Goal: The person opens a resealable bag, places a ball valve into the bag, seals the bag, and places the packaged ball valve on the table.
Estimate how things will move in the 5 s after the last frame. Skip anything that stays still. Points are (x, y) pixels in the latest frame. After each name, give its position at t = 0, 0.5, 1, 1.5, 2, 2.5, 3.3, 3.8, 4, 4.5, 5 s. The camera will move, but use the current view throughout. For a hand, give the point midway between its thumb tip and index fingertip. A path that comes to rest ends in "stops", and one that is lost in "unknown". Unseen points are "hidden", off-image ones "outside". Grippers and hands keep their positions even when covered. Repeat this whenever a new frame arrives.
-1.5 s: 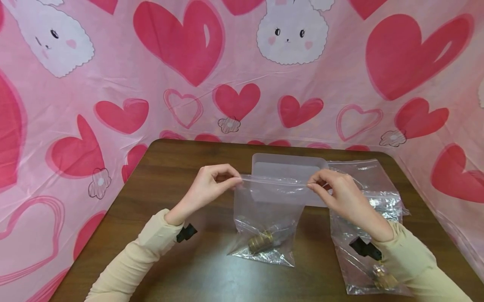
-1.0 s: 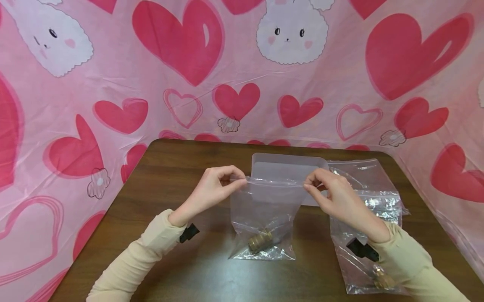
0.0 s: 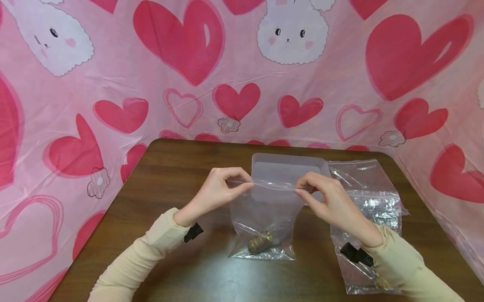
left hand: (254, 188) (256, 189) (259, 191) (261, 190) (267, 195) (270, 195) (256, 198) (250, 194) (247, 190) stops
right hand: (298, 195) (292, 195) (290, 196) (286, 198) (278, 199) (275, 198) (291, 199) (300, 199) (304, 198) (313, 200) (313, 204)

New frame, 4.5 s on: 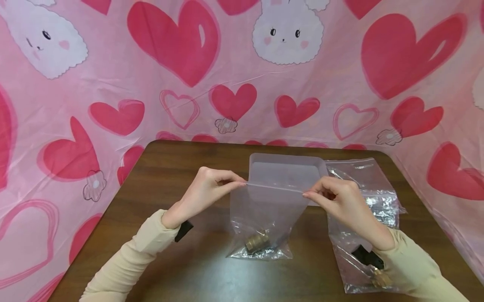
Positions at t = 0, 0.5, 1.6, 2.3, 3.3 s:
clear resealable bag containing a brass ball valve with a dark handle: (265, 221) (267, 222) (251, 211) (224, 201) hidden
left hand: (244, 188) (248, 190) (227, 170) (201, 156) unknown
right hand: (310, 200) (310, 204) (276, 234) (252, 225) unknown

